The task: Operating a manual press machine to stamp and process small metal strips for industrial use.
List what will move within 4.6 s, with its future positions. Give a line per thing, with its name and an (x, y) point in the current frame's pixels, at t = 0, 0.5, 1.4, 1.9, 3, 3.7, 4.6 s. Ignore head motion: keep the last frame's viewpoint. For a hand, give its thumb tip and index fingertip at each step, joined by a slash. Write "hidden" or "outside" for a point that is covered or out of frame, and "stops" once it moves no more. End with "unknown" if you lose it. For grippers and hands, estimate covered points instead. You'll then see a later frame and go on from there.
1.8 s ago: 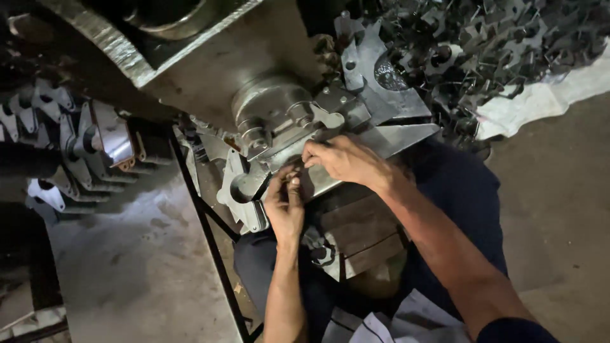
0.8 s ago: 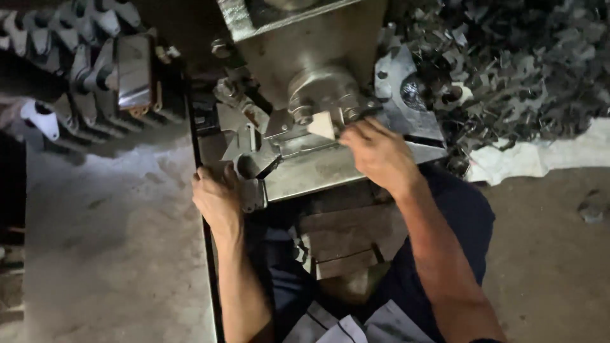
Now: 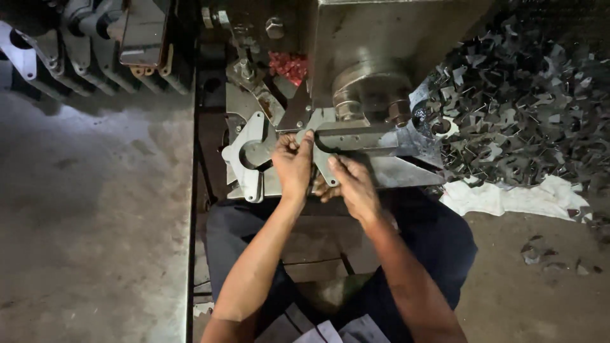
flat forked metal plate: (315, 148) (321, 139) (331, 133) (345, 131) (370, 136) hidden hidden
flat forked metal plate: (237, 156) (237, 156) (237, 156) (237, 156) (237, 156) (308, 155) (313, 142)
left hand: (309, 132)/(300, 143) (310, 145)/(305, 156) (308, 138)/(310, 133) (319, 157)/(324, 146) (250, 137)/(233, 145) (298, 150)/(294, 155) (306, 160)/(306, 159)
right hand: (336, 157)/(325, 166) (336, 149)/(330, 160) (375, 137)/(354, 129) (353, 157)/(343, 150) (379, 139)/(392, 120) (371, 155)/(349, 162) (326, 151)/(321, 163)

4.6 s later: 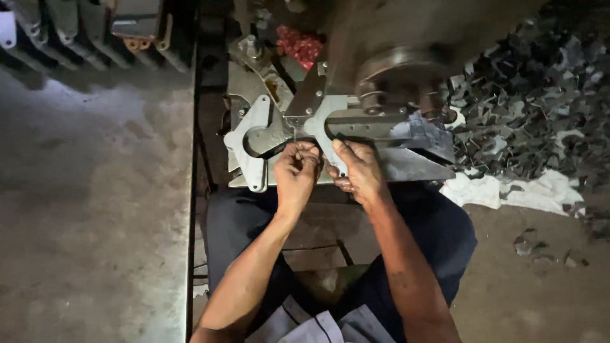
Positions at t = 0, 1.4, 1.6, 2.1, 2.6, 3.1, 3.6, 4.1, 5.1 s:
flat forked metal plate: (322, 132) (344, 129) (344, 125) (347, 123) (353, 136) hidden hidden hidden hidden
flat forked metal plate: (239, 142) (239, 142) (239, 142) (239, 142) (241, 130) (304, 144) (324, 132) (325, 136) (329, 146)
left hand: (315, 151)/(314, 151) (330, 156)/(333, 147) (322, 152)/(324, 145) (256, 125)/(233, 121) (249, 126)/(232, 137) (302, 141)/(295, 144) (315, 150)/(315, 149) (319, 154)/(315, 149) (333, 159)/(335, 157)
right hand: (336, 142)/(330, 154) (372, 147)/(366, 140) (372, 151)/(365, 144) (369, 140)/(390, 114) (397, 140)/(399, 136) (348, 158)/(326, 174) (338, 145)/(332, 163) (340, 144)/(333, 158) (355, 172)/(346, 175)

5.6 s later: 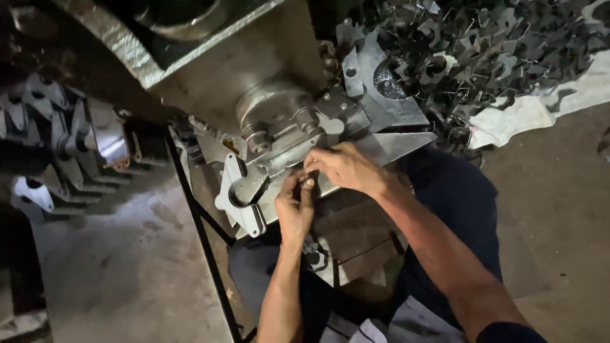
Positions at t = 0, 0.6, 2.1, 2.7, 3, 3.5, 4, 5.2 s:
flat forked metal plate: (230, 197) (230, 197) (230, 197) (229, 201) (232, 199) (288, 165) (285, 161) (295, 157)
left hand: (310, 180)/(308, 173) (302, 181)/(302, 174) (212, 197)/(196, 206) (219, 202)/(207, 213) (219, 197)/(212, 206) (271, 177)/(274, 180) (279, 184)/(273, 178) (290, 173)/(289, 159)
right hand: (316, 164)/(310, 161) (318, 162)/(312, 159) (325, 142)/(323, 150) (295, 195)/(295, 200) (295, 196)/(294, 207) (295, 181)/(301, 196) (289, 170)/(295, 185) (312, 171)/(304, 176)

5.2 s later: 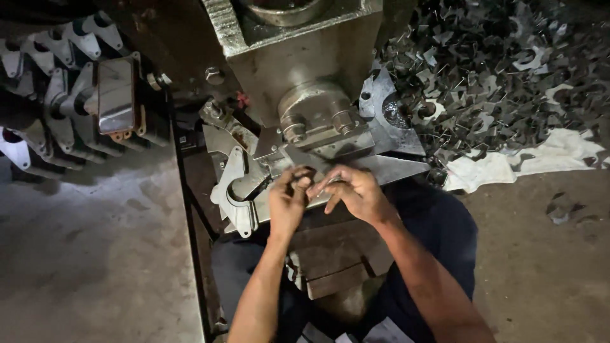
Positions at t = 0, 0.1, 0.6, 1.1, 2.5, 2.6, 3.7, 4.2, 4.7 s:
flat forked metal plate: (311, 164) (313, 159) (315, 148) (319, 147) hidden hidden hidden hidden hidden
flat forked metal plate: (225, 192) (225, 192) (225, 192) (225, 192) (293, 176) (293, 175) (298, 164) (287, 176) (307, 157)
left hand: (304, 179)/(306, 165) (309, 184)/(309, 170) (302, 183)/(302, 175) (224, 178)/(208, 174) (273, 182)/(281, 190) (275, 183)/(282, 190) (289, 184)/(274, 171) (282, 178)/(285, 173) (304, 193)/(305, 184)
right hand: (333, 181)/(324, 184) (332, 175)/(321, 175) (343, 164)/(328, 160) (338, 160)/(330, 158) (304, 184)/(303, 199) (303, 181)/(303, 195) (330, 164)/(312, 187) (328, 188)/(320, 194) (329, 171)/(321, 167)

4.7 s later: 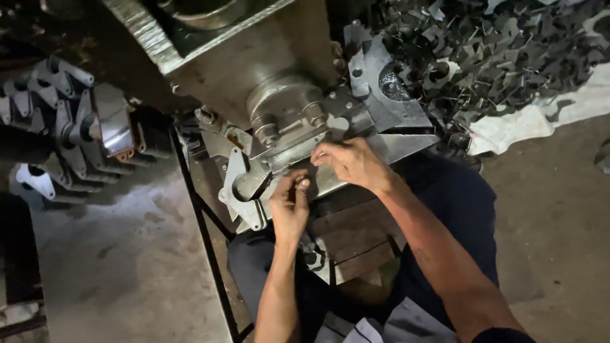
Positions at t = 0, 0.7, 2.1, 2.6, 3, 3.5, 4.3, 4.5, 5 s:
flat forked metal plate: (232, 191) (232, 191) (288, 169) (287, 160) (282, 164) (295, 156) (302, 145) (304, 145) (304, 138)
left hand: (305, 182)/(305, 173) (228, 185)/(214, 197) (275, 169)/(276, 178) (282, 179)/(285, 183) (281, 181)/(280, 184) (288, 174)/(286, 160) (297, 178)/(296, 170) (292, 179)/(292, 173) (232, 178)/(210, 179)
right hand: (324, 156)/(315, 154) (318, 153)/(322, 115) (307, 173)/(303, 187) (300, 164)/(303, 181) (294, 164)/(299, 180) (328, 141)/(317, 149) (312, 159)/(309, 156) (317, 161)/(312, 157) (319, 154)/(315, 152)

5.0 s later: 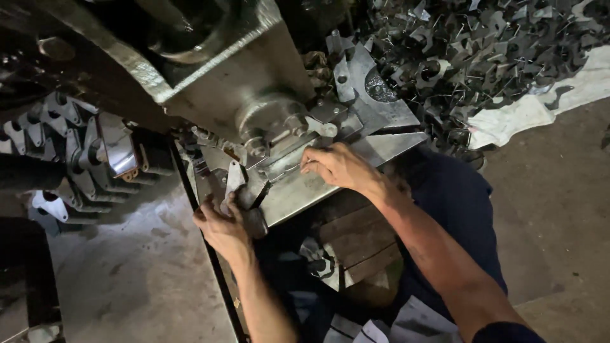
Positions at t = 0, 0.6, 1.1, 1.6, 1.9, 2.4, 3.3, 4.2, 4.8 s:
flat forked metal plate: (296, 150) (305, 138) hidden hidden hidden hidden hidden hidden hidden
flat forked metal plate: (232, 196) (230, 201) (248, 198) (278, 177) (280, 177) (276, 177) (288, 169) (290, 156) (290, 153)
left hand: (231, 195)/(211, 198) (228, 200)/(220, 214) (236, 200)/(241, 206) (263, 185)/(274, 195) (266, 194)/(278, 198) (273, 195)/(280, 195) (267, 187)/(269, 182) (241, 197)/(238, 192) (230, 203)/(217, 214)
right hand: (310, 164)/(306, 163) (324, 139)/(319, 132) (355, 114)/(348, 122) (289, 186)/(292, 197) (289, 183)/(294, 196) (284, 183)/(290, 194) (312, 152)/(299, 154) (304, 171)/(299, 168) (303, 167)/(298, 163)

